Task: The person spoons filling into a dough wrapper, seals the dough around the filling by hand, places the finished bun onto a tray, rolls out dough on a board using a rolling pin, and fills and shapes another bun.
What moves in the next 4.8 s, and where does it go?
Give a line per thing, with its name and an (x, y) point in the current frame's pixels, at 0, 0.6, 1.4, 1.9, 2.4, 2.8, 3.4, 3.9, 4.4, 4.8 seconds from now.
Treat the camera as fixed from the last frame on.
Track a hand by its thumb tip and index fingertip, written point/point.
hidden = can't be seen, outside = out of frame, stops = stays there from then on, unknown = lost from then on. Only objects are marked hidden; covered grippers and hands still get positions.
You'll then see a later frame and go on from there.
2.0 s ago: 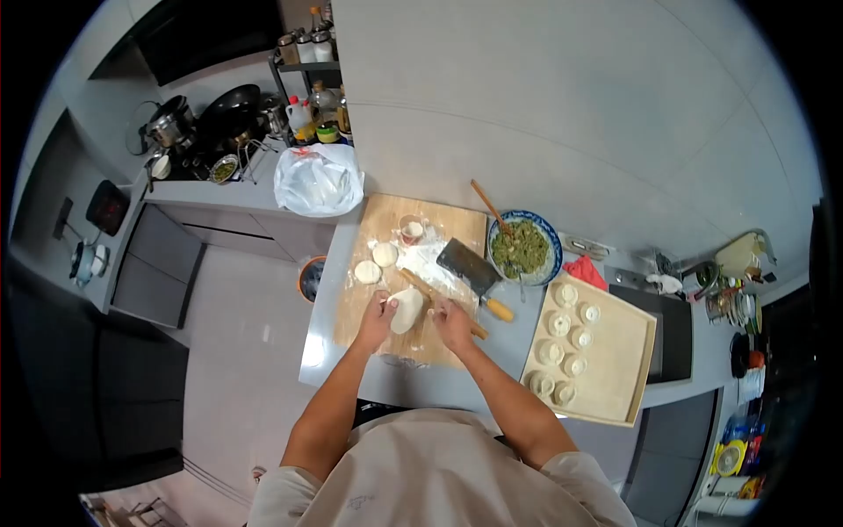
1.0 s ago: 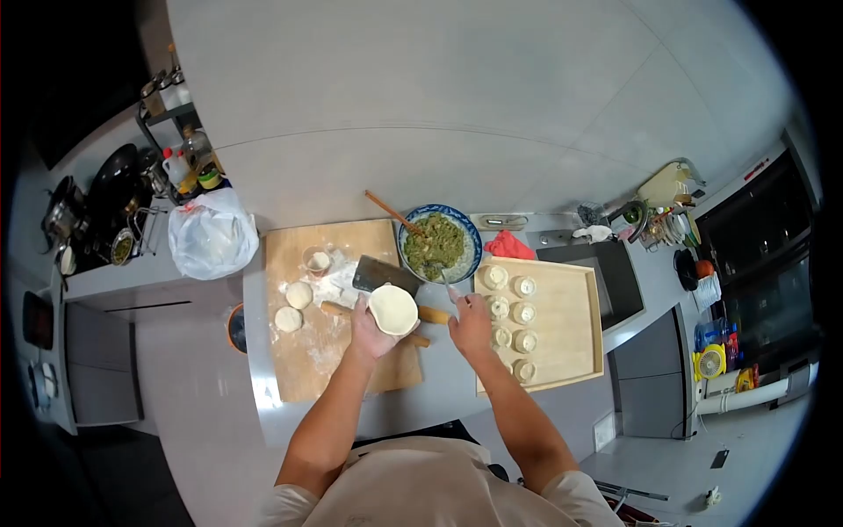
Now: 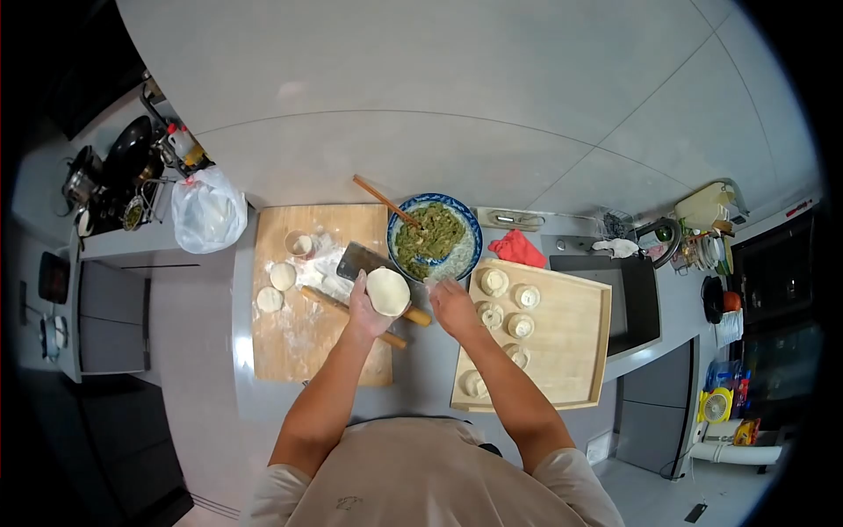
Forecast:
white dough wrapper / bun: (387, 291) (386, 292) (387, 297) (385, 294) (395, 274) (394, 270) (386, 288) (397, 286) (385, 281) (390, 283)
metal spoon: (429, 271) (445, 260) (450, 258) (446, 266) (448, 262) (419, 284) (438, 272) (421, 283) stops
left hand: (360, 271)/(386, 268) (360, 271)/(385, 269) (363, 275)/(385, 273) (359, 273)/(384, 269) (366, 256)/(392, 248) (370, 254)/(393, 247) (365, 269)/(384, 267) (376, 267)/(397, 265) (361, 261)/(385, 256) (367, 260)/(390, 256)
right hand: (433, 294)/(434, 292) (458, 274)/(457, 270) (462, 265)/(460, 260) (461, 263)/(453, 262) (470, 267)/(460, 262) (433, 309)/(423, 295) (449, 279)/(448, 273) (434, 302)/(430, 292) stops

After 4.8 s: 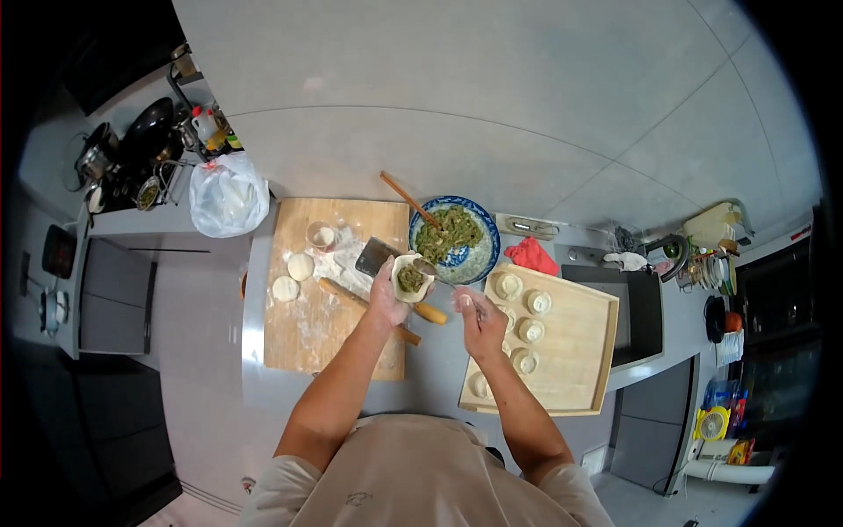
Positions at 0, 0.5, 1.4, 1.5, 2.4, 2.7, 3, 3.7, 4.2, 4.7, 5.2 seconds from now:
white dough wrapper / bun: (412, 278) (404, 282) (404, 280) (403, 280) (411, 276) (407, 273) (395, 281) (331, 345) (322, 380) (311, 378) (284, 378)
metal spoon: (441, 279) (448, 274) (430, 290) (434, 284) (457, 270) (437, 271) (443, 283) stops
left hand: (392, 255)/(414, 252) (387, 262)/(405, 262) (384, 259)/(405, 257) (381, 257)/(403, 254) (391, 257)/(411, 251) (385, 253)/(406, 248) (377, 260)/(397, 257) (335, 348)/(334, 319) (325, 377)/(321, 358) (318, 375)/(319, 354) (289, 374)/(302, 356)
right hand: (464, 298)/(459, 290) (465, 283)/(463, 277) (446, 314)/(444, 298) (454, 306)/(453, 294) (474, 284)/(470, 279) (443, 286)/(443, 274) (440, 309)/(434, 291) (350, 356)/(357, 345) (343, 379)/(349, 369) (330, 386)/(333, 376) (295, 384)/(296, 374)

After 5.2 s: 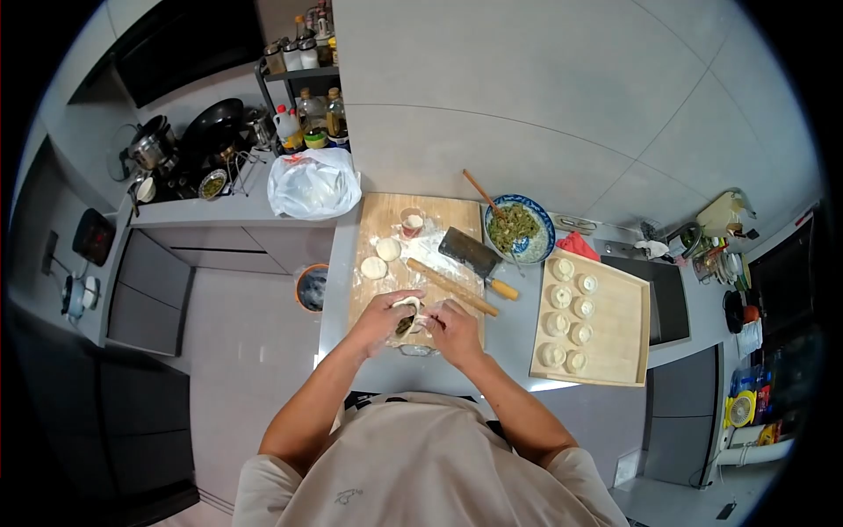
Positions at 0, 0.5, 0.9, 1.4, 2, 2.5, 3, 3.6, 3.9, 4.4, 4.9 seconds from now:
white dough wrapper / bun: (408, 318) (413, 305) (416, 303) (422, 309) (422, 300) (427, 308) (429, 311) (425, 297) stops
left hand: (414, 313)/(425, 298) (412, 292)/(425, 283) (420, 301)/(420, 283) (428, 306)/(433, 295) (425, 301)/(425, 282) (429, 305)/(432, 289) (432, 309)/(441, 297) (401, 273)/(423, 275) (405, 271)/(427, 281) (414, 271)/(433, 288) (425, 290)/(430, 272)
right hand: (421, 321)/(425, 309) (428, 311)/(433, 302) (433, 316)/(437, 305) (440, 316)/(437, 305) (439, 311)/(441, 306) (440, 315)/(444, 306) (444, 315)/(445, 302) (437, 307)/(439, 296) (436, 313)/(439, 296) (439, 313)/(438, 300) (445, 299)/(448, 289)

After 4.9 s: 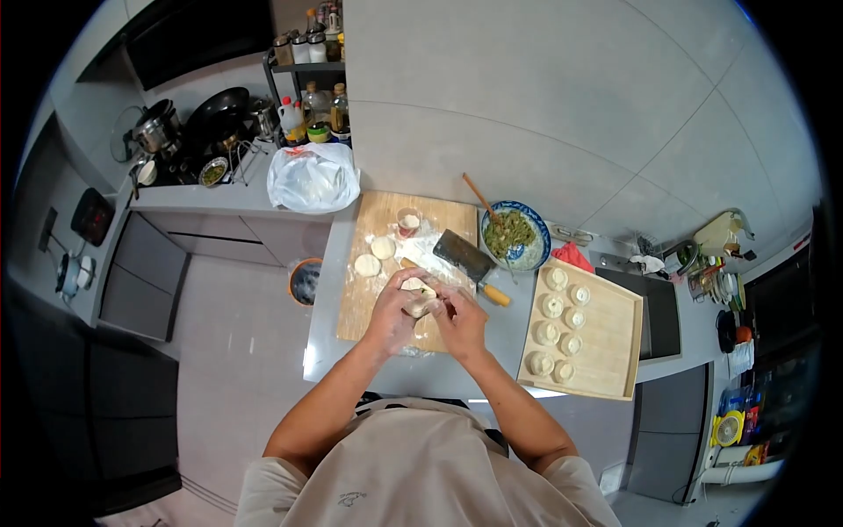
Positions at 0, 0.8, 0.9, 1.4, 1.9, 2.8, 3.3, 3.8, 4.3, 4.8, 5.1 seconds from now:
white dough wrapper / bun: (419, 296) (420, 293) (417, 289) (413, 291) (393, 298) (396, 256) (393, 267) (393, 278) (395, 289) (398, 285) (405, 289)
left hand: (415, 290)/(422, 272) (409, 264)/(428, 266) (396, 260)/(418, 265) (400, 265)/(410, 270) (381, 275)/(389, 279) (384, 238)/(392, 241) (384, 246)/(390, 250) (391, 255)/(401, 260) (393, 266)/(402, 264) (379, 255)/(401, 265) (393, 257)/(408, 271)
right hand: (435, 300)/(439, 291) (431, 301)/(432, 291) (434, 293)/(437, 286) (425, 300)/(427, 288) (421, 302)/(424, 300) (425, 247)/(425, 244) (409, 277)/(406, 265) (407, 284)/(404, 270) (408, 295)/(404, 286) (410, 297)/(411, 287) (416, 296)/(415, 283)

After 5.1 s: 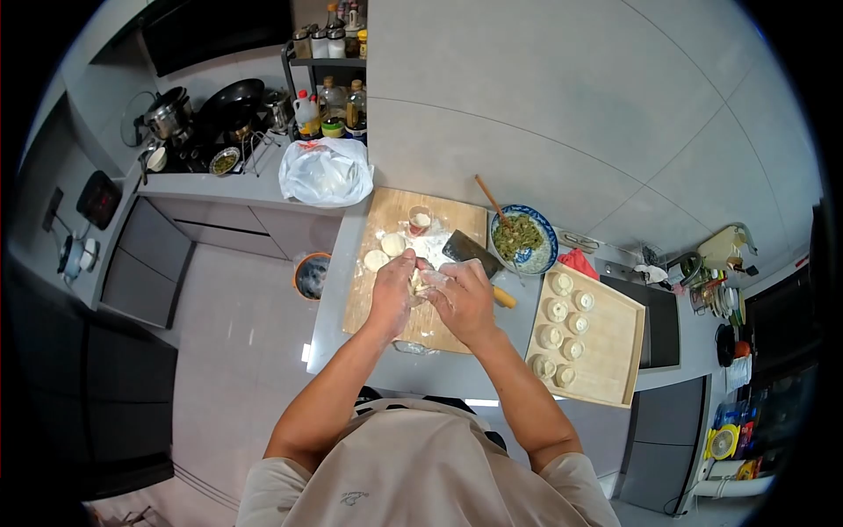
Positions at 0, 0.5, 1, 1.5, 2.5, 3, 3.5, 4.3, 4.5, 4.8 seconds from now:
left hand: (408, 252)/(422, 266) (394, 252)/(410, 266) (418, 251)/(429, 266) (429, 254)/(439, 261) (391, 253)/(418, 257) (408, 245)/(423, 250) (411, 248)/(425, 255) (402, 240)/(427, 250) (404, 239)/(437, 255) (393, 241)/(429, 256)
right hand: (430, 291)/(430, 278) (428, 290)/(431, 280) (434, 291)/(435, 280) (438, 295)/(429, 280) (425, 284)/(431, 275) (438, 295)/(438, 273) (433, 292)/(437, 280) (452, 281)/(442, 269) (440, 285)/(427, 274) (431, 292)/(431, 280)

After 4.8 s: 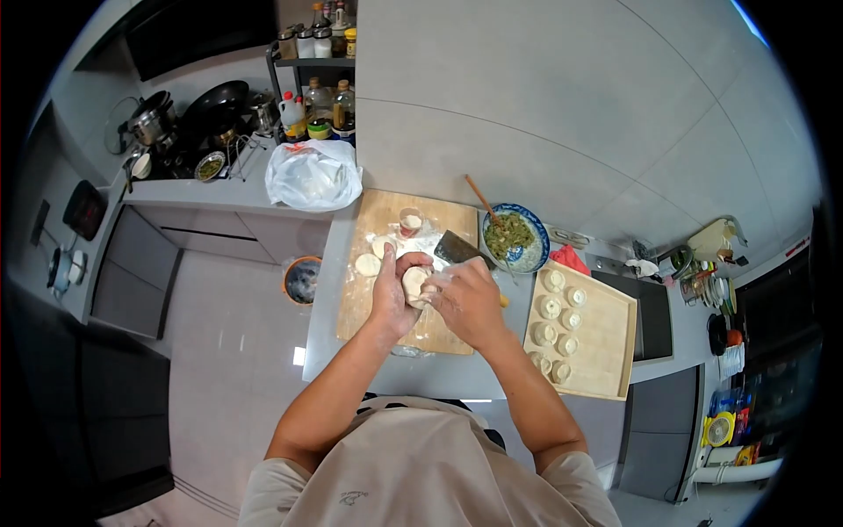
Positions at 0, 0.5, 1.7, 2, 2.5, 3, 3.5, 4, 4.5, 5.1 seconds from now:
white dough wrapper / bun: (416, 286) (422, 280) (422, 284) (406, 268) (413, 271) (419, 274) (422, 275) (421, 279) (419, 289) (420, 303)
left hand: (387, 246)/(425, 261) (394, 251)/(425, 263) (417, 252)/(428, 265) (389, 241)/(406, 227) (393, 257)/(417, 230) (404, 243)/(416, 255) (414, 252)/(423, 257) (414, 253)/(426, 257) (404, 245)/(430, 262) (404, 249)/(435, 273)
right hand: (430, 299)/(429, 286) (427, 302)/(434, 295) (435, 302)/(429, 290) (440, 289)/(444, 280) (434, 281)/(442, 272) (436, 288)/(440, 278) (441, 283)/(441, 274) (435, 284)/(436, 268) (434, 295)/(430, 277) (434, 302)/(425, 294)

